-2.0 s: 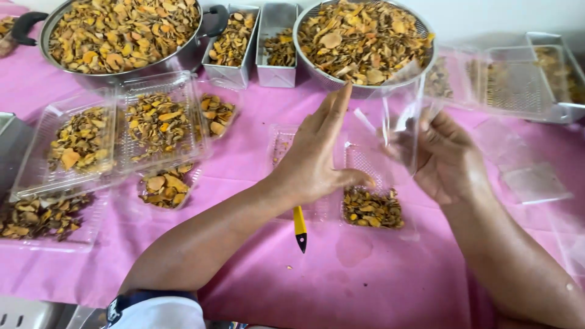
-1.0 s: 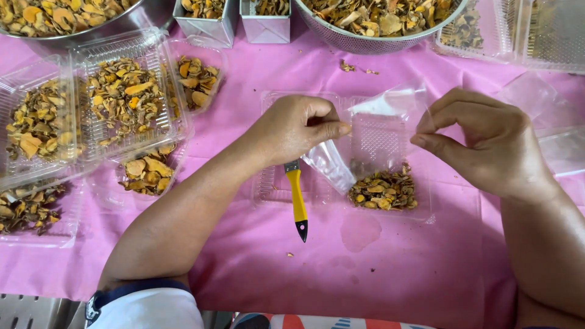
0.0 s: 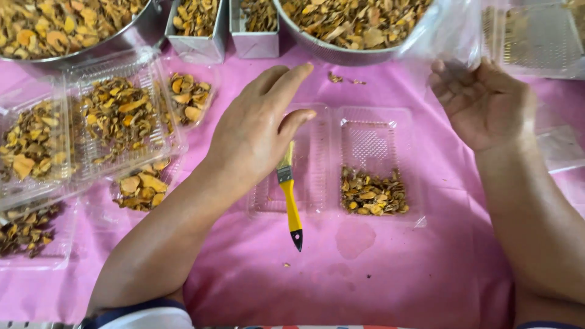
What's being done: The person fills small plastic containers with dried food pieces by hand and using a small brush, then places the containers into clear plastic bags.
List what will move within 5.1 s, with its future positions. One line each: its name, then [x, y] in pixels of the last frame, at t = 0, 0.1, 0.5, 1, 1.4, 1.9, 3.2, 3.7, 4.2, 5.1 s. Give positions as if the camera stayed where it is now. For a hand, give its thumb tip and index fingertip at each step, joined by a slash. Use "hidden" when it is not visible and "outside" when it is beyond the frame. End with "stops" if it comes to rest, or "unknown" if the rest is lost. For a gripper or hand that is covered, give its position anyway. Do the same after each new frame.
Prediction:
small clear plastic bag: [446, 35] [469, 30] [439, 29] [350, 129] [342, 138] [328, 125] [334, 145] stops
left hand: [316, 113]/[306, 69] [321, 119]/[315, 73] [335, 143]/[343, 92] [346, 128]/[378, 110] [320, 168]/[329, 77] [320, 170]/[317, 72] [319, 185]/[325, 89] [318, 181]/[325, 86] [318, 185]/[321, 89] [321, 185]/[324, 97]
right hand: [483, 63]/[471, 67] [482, 65]/[475, 66] [489, 61]/[481, 64] [445, 144]/[369, 133] [412, 136]/[404, 120] [381, 194]/[349, 186] [360, 190]/[341, 177] [364, 185]/[347, 172] [358, 191]/[343, 170] [325, 109]/[322, 121]

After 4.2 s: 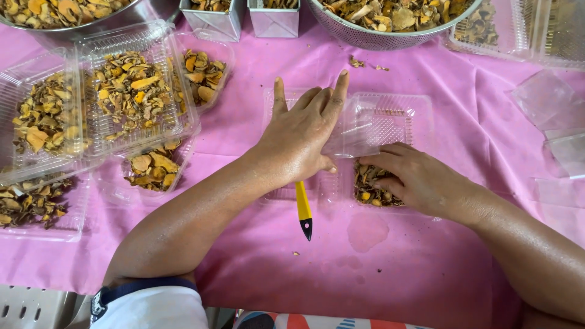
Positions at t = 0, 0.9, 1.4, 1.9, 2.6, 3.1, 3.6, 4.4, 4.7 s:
left hand: [332, 174]/[344, 73] [335, 175]/[346, 82] [335, 178]/[349, 87] [331, 175]/[343, 88] [332, 175]/[341, 83] [331, 174]/[340, 81] [323, 171]/[338, 86] [333, 170]/[337, 92] [328, 174]/[338, 94]
right hand: [374, 183]/[359, 161] [352, 94]/[347, 107] [372, 75]/[365, 82] [416, 67]/[407, 76] [495, 96]/[492, 103] [479, 112]/[481, 106] [266, 301]/[248, 288] [392, 205]/[362, 188] [472, 85]/[449, 87]

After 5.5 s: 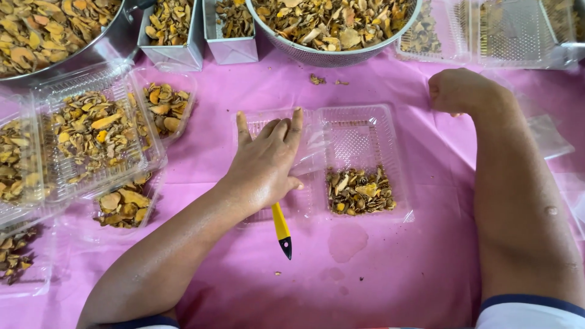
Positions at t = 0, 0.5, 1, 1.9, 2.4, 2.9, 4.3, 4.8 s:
left hand: [300, 189]/[299, 109] [305, 187]/[300, 108] [314, 189]/[302, 105] [320, 203]/[295, 91] [303, 185]/[294, 95] [297, 184]/[292, 102] [286, 175]/[287, 107] [295, 183]/[286, 107]
right hand: [447, 103]/[442, 111] [365, 138]/[349, 135] [343, 155]/[328, 157] [350, 150]/[348, 158] [345, 172]/[311, 142] [371, 199]/[337, 178] [358, 197]/[330, 188] [354, 191]/[332, 187]

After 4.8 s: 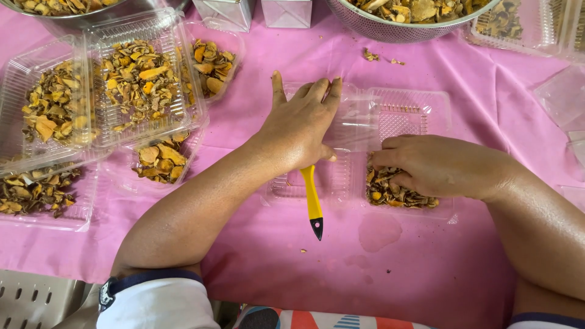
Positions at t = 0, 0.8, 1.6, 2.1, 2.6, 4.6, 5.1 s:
small clear plastic bag: [353, 123] [360, 124] [363, 120] [363, 114] [364, 111] [373, 124] [372, 116]
pinch of dried yellow-brown slices: hidden [397, 121] [402, 129] [404, 120] [386, 110] [370, 130] [367, 131]
left hand: [333, 162]/[337, 79] [342, 162]/[347, 78] [357, 157]/[356, 62] [357, 148]/[355, 53] [357, 154]/[359, 57] [353, 156]/[387, 65] [380, 157]/[360, 27]
right hand: [396, 179]/[371, 171] [389, 129]/[388, 115] [396, 123]/[401, 113] [406, 112]/[404, 107] [403, 117]/[389, 88] unknown

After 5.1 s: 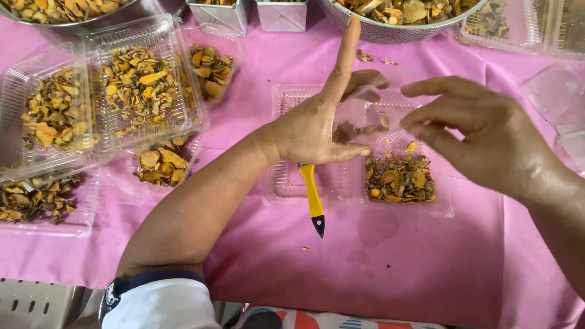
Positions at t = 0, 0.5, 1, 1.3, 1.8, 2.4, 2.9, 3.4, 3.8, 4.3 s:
small clear plastic bag: [364, 114] [375, 115] [389, 117] [392, 120] [386, 113] [380, 106] [382, 105] [378, 110] [382, 120] [379, 119]
pinch of dried yellow-brown slices: [360, 129] [341, 130] hidden hidden hidden hidden hidden hidden hidden hidden
pinch of dried yellow-brown slices: hidden hidden hidden hidden hidden hidden [405, 157] [424, 114] [414, 131] [396, 120]
left hand: [374, 154]/[349, 28] [372, 155]/[343, 28] [393, 172]/[408, 126] [386, 136]/[394, 141] [358, 129]/[380, 143] [348, 135]/[380, 130] [349, 140]/[384, 123] [356, 137]/[386, 122] [366, 134]/[379, 128] [374, 133]/[374, 133]
right hand: [413, 128]/[404, 126] [406, 134]/[395, 126] [406, 146]/[394, 132] [417, 148]/[401, 131] [424, 186]/[401, 153] [412, 184]/[377, 170] [399, 168]/[389, 151] [417, 124]/[412, 100] [416, 133]/[405, 124] [393, 123]/[400, 110]

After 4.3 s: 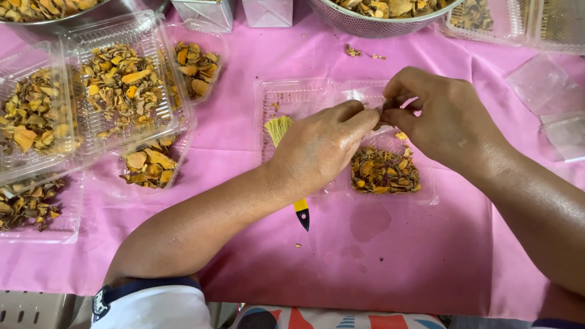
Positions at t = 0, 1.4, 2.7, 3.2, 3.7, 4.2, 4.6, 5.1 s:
pinch of dried yellow-brown slices: hidden hidden hidden hidden [366, 167] [422, 121] [396, 112] [387, 109]
left hand: [363, 128]/[363, 128] [351, 116]/[359, 117] [347, 118]/[351, 122] [340, 118]/[348, 122] [342, 121]/[351, 120] [341, 122]/[347, 124] [346, 122]/[352, 122] [353, 121]/[355, 123]
right hand: [381, 118]/[388, 105] [406, 169]/[393, 159] [393, 179]/[341, 167] [399, 164]/[356, 174] [379, 178]/[361, 174] [423, 135]/[410, 118] [398, 120]/[394, 108] [384, 119]/[382, 105]

